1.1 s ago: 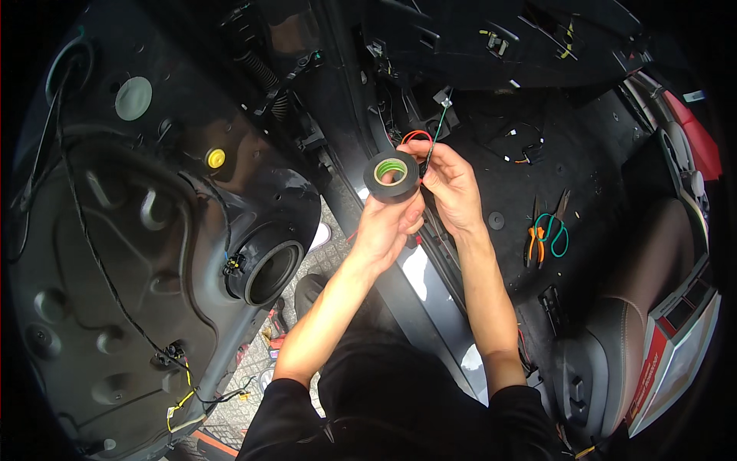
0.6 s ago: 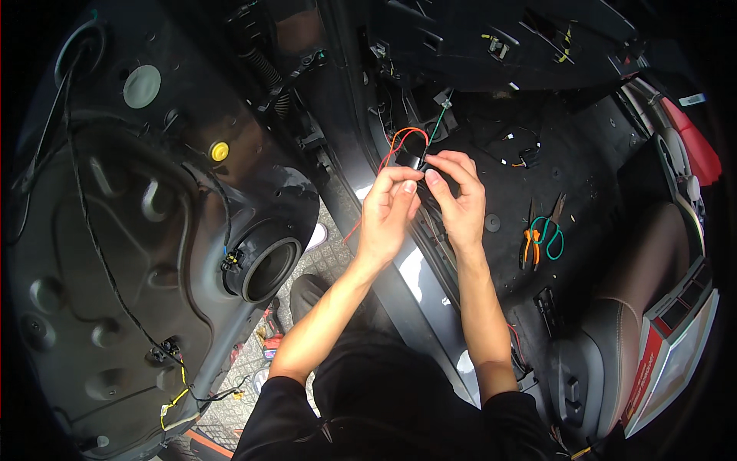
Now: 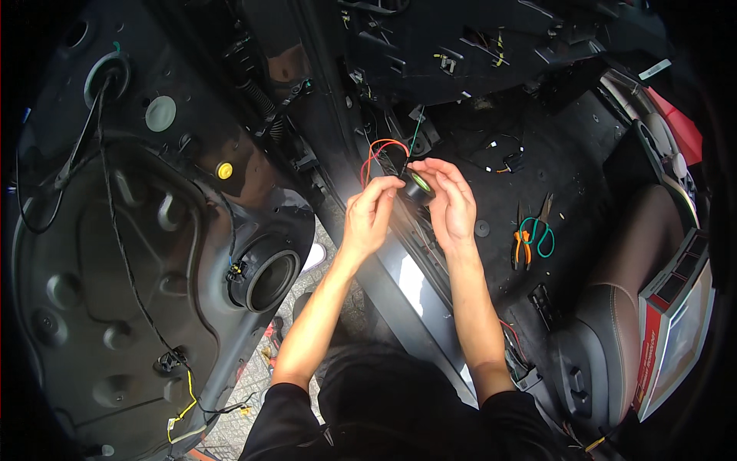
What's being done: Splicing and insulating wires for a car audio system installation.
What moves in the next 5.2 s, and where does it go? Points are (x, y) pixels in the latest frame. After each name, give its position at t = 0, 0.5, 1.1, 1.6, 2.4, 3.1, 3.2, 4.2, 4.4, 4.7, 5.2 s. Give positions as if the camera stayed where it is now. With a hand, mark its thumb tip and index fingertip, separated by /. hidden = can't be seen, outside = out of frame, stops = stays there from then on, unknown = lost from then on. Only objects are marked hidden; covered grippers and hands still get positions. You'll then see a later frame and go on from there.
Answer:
black electrical tape roll: (418, 187) hidden hidden (476, 207) (494, 238) stops
red and orange wire harness: (383, 143) (394, 142) (395, 141) (413, 174) (428, 185) (477, 281) (480, 271) (380, 302) (404, 316) (419, 282) (431, 261)
left hand: (392, 194)/(393, 179) (394, 167)/(388, 160) (407, 166)/(394, 169) (389, 156)/(376, 159) (403, 169)/(395, 163) (399, 341)/(411, 329) (396, 373)/(405, 364) (325, 384)/(327, 370) (329, 391)/(338, 388) (335, 389)/(345, 389) (349, 393)/(358, 390)
right hand: (432, 178)/(418, 161) (399, 179)/(401, 172) (406, 180)/(405, 173) (470, 209)/(482, 184) (426, 194)/(433, 168) (478, 318)/(458, 336) (475, 311)/(454, 328) (354, 338)/(336, 327) (436, 268)/(411, 262) (489, 155)/(458, 159) (454, 167)/(451, 162)

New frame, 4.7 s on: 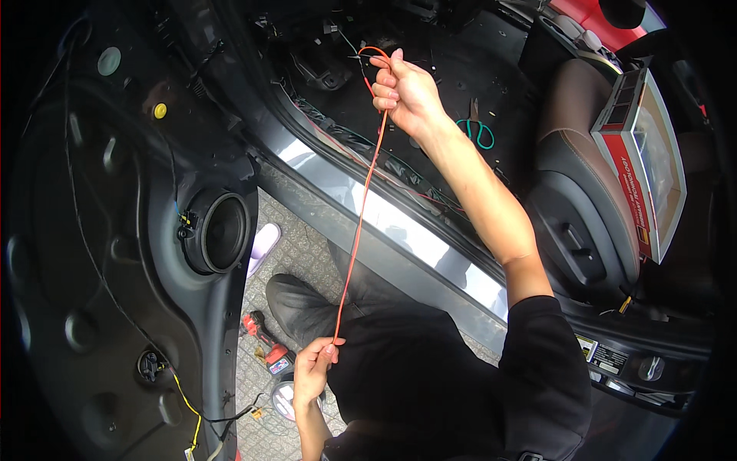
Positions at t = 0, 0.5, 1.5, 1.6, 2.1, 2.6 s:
red and orange wire harness: (367, 188) (374, 173) (349, 163) (347, 162) (396, 149) (313, 186)
left hand: (332, 347)/(342, 345) (347, 345)/(356, 340) (324, 340)/(328, 339) (324, 342)/(328, 340) (363, 315)/(367, 311) (305, 353)/(312, 357)
right hand: (392, 55)/(365, 68) (366, 82)/(363, 82) (354, 60)/(344, 56) (355, 59)/(345, 55) (381, 16)/(372, 11) (337, 65)/(338, 58)

